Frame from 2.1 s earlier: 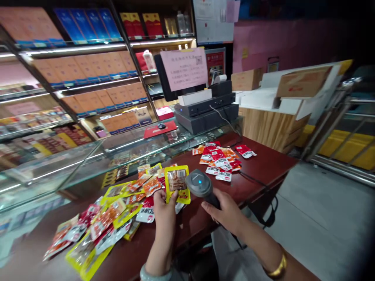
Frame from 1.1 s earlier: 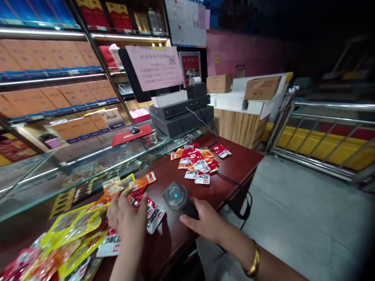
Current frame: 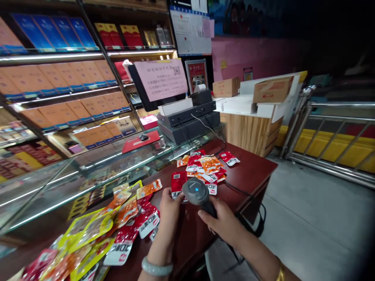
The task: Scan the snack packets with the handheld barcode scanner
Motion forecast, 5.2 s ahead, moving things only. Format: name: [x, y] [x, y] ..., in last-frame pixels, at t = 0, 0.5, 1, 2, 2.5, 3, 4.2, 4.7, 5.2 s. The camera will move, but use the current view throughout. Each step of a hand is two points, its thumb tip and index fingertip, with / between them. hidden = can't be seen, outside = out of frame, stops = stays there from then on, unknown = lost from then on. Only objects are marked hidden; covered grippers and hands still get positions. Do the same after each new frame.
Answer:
handheld barcode scanner: [197, 194] [155, 218] [193, 193] [206, 184] [160, 215] [193, 197] [223, 182] [192, 197] [180, 208]
red and white snack packet: [178, 183] [156, 203] [126, 230] [126, 230] hidden hidden hidden hidden hidden
orange snack packet: hidden hidden hidden [188, 172] [142, 207] hidden hidden hidden hidden
orange snack packet: hidden hidden hidden hidden hidden [216, 161] [210, 161] [179, 189] [128, 216]
right hand: [197, 211]/[197, 207] [157, 241]/[159, 231] [194, 210]/[195, 206] [205, 199]/[204, 197] [160, 238]/[163, 233] [195, 216]/[198, 213] [221, 195]/[220, 191] [188, 217]/[189, 213] [182, 230]/[184, 222]

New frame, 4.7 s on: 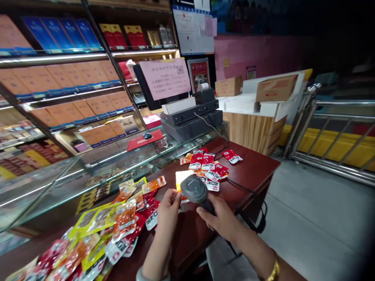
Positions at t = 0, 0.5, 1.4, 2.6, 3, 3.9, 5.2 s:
handheld barcode scanner: [196, 191] [184, 202] [234, 185] [182, 205] [205, 200] [218, 190] [215, 198]
orange snack packet: [183, 183] [134, 209] [159, 214] stops
red and white snack packet: hidden hidden [201, 174] hidden [150, 203] stops
orange snack packet: hidden hidden hidden hidden hidden [197, 182] [158, 184]
left hand: [182, 192]/[180, 197] [126, 210]/[117, 216] [210, 174]/[206, 172] unknown
right hand: [193, 210]/[193, 206] [187, 222]/[188, 215] [234, 200]/[231, 192] [186, 227]/[185, 214] [208, 218]/[206, 208] [220, 206]/[217, 200] [217, 215]/[214, 206]

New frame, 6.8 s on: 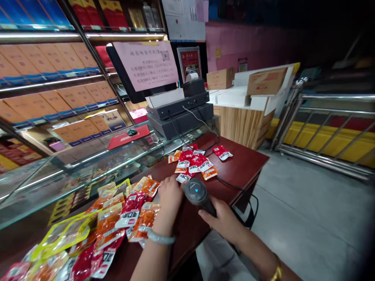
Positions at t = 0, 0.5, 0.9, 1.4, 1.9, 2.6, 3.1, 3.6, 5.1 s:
handheld barcode scanner: [197, 194] [203, 192] [183, 203] [183, 203] [217, 188] [213, 190] [209, 197] [188, 205] [202, 198]
red and white snack packet: [183, 179] [183, 189] [166, 202] [130, 199] [130, 199] [130, 199] [130, 199] [130, 199] hidden
red and white snack packet: hidden hidden hidden hidden [199, 161] [194, 182] [190, 190] [171, 198] [142, 215]
orange snack packet: [209, 173] [209, 173] [209, 173] [209, 173] [209, 173] [209, 173] [209, 173] [209, 173] [183, 192]
left hand: [182, 180]/[176, 178] [182, 194]/[176, 189] [167, 210]/[157, 209] [136, 198]/[122, 194] [202, 172]/[201, 161] [197, 194]/[199, 188] [189, 197]/[183, 193] [172, 205]/[166, 202] [181, 201]/[175, 195]
right hand: [198, 212]/[197, 204] [204, 209]/[202, 200] [186, 226]/[183, 213] [186, 226]/[185, 214] [218, 205]/[215, 197] [215, 207]/[213, 199] [211, 214]/[208, 204] [191, 226]/[189, 218] [204, 219]/[201, 206]

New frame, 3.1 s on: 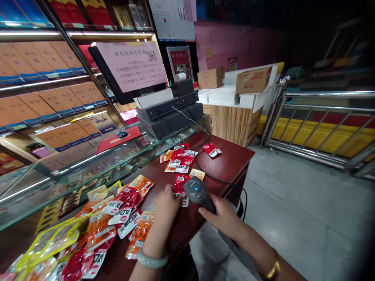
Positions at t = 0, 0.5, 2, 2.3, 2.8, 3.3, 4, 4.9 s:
handheld barcode scanner: [197, 192] [177, 201] [190, 194] [178, 201] [189, 186] [204, 178] [205, 182] [199, 188]
red and white snack packet: [181, 187] [162, 197] [134, 215] [134, 215] hidden hidden hidden hidden
orange snack packet: [197, 175] [197, 175] [174, 190] [163, 193] [142, 202] [142, 202] hidden hidden
red and white snack packet: hidden hidden hidden hidden hidden hidden [186, 162] [179, 171]
left hand: [180, 194]/[174, 191] [163, 203]/[157, 201] [172, 198]/[166, 193] [159, 202]/[152, 198] [171, 181]/[165, 175] [188, 172]/[189, 163] [182, 167]/[190, 165] unknown
right hand: [198, 208]/[196, 199] [179, 220]/[178, 213] [192, 213]/[190, 202] [181, 221]/[180, 209] [190, 201]/[190, 193] [204, 191]/[202, 180] [207, 197]/[205, 191] [201, 204]/[200, 198]

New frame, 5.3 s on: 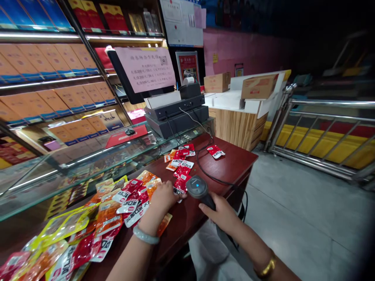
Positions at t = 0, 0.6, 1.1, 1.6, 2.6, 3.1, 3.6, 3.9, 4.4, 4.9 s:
handheld barcode scanner: [198, 190] [190, 196] [185, 198] [196, 194] [196, 195] [175, 212] [181, 186] [189, 178] [193, 171] [189, 178]
red and white snack packet: [180, 186] [169, 192] [160, 197] [136, 201] hidden hidden hidden hidden hidden hidden
red and white snack packet: [183, 169] [183, 169] [183, 169] [183, 170] [166, 184] [148, 198] [134, 199] hidden hidden hidden
red and white snack packet: hidden hidden hidden hidden hidden hidden hidden hidden [182, 154] [172, 161]
left hand: [183, 194]/[173, 190] [167, 199]/[162, 197] [155, 203]/[149, 202] [175, 173]/[174, 171] [165, 179]/[161, 183] [144, 196]/[144, 198] [121, 185]/[107, 186] [164, 163]/[162, 163] [184, 154]/[177, 157] [165, 156]/[166, 161]
right hand: [200, 205]/[200, 199] [191, 213]/[189, 204] [186, 218]/[185, 210] [199, 211]/[197, 202] [199, 213]/[197, 203] [177, 234]/[177, 222] [182, 203]/[184, 198] [190, 191]/[191, 188] [194, 182]/[194, 180] [189, 192]/[190, 189]

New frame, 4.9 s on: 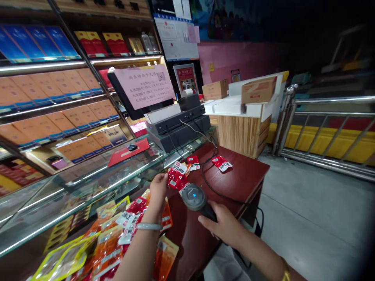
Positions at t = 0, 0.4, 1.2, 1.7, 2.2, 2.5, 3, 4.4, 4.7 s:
handheld barcode scanner: [195, 198] [177, 220] [182, 229] [204, 212] [208, 209] [208, 210] [212, 210] [194, 207] [197, 206]
red and white snack packet: [176, 176] [157, 188] [125, 210] [137, 202] [137, 202] [137, 202] [137, 202] hidden hidden
red and white snack packet: hidden [182, 196] [182, 196] [186, 193] [187, 197] [191, 195] [190, 197] hidden hidden
left hand: [168, 172]/[169, 177] [146, 194]/[149, 197] [126, 207]/[121, 208] [186, 194]/[178, 183] [188, 196]/[177, 195] [189, 198]/[179, 194] [187, 199]/[184, 194] [177, 169]/[176, 165] [177, 175]/[172, 171]
right hand: [197, 217]/[198, 211] [179, 244]/[180, 236] [186, 256]/[187, 243] [208, 234]/[205, 223] [211, 229]/[208, 219] [212, 229]/[209, 219] [215, 230]/[213, 220] [199, 228]/[197, 221] [202, 227]/[199, 218]

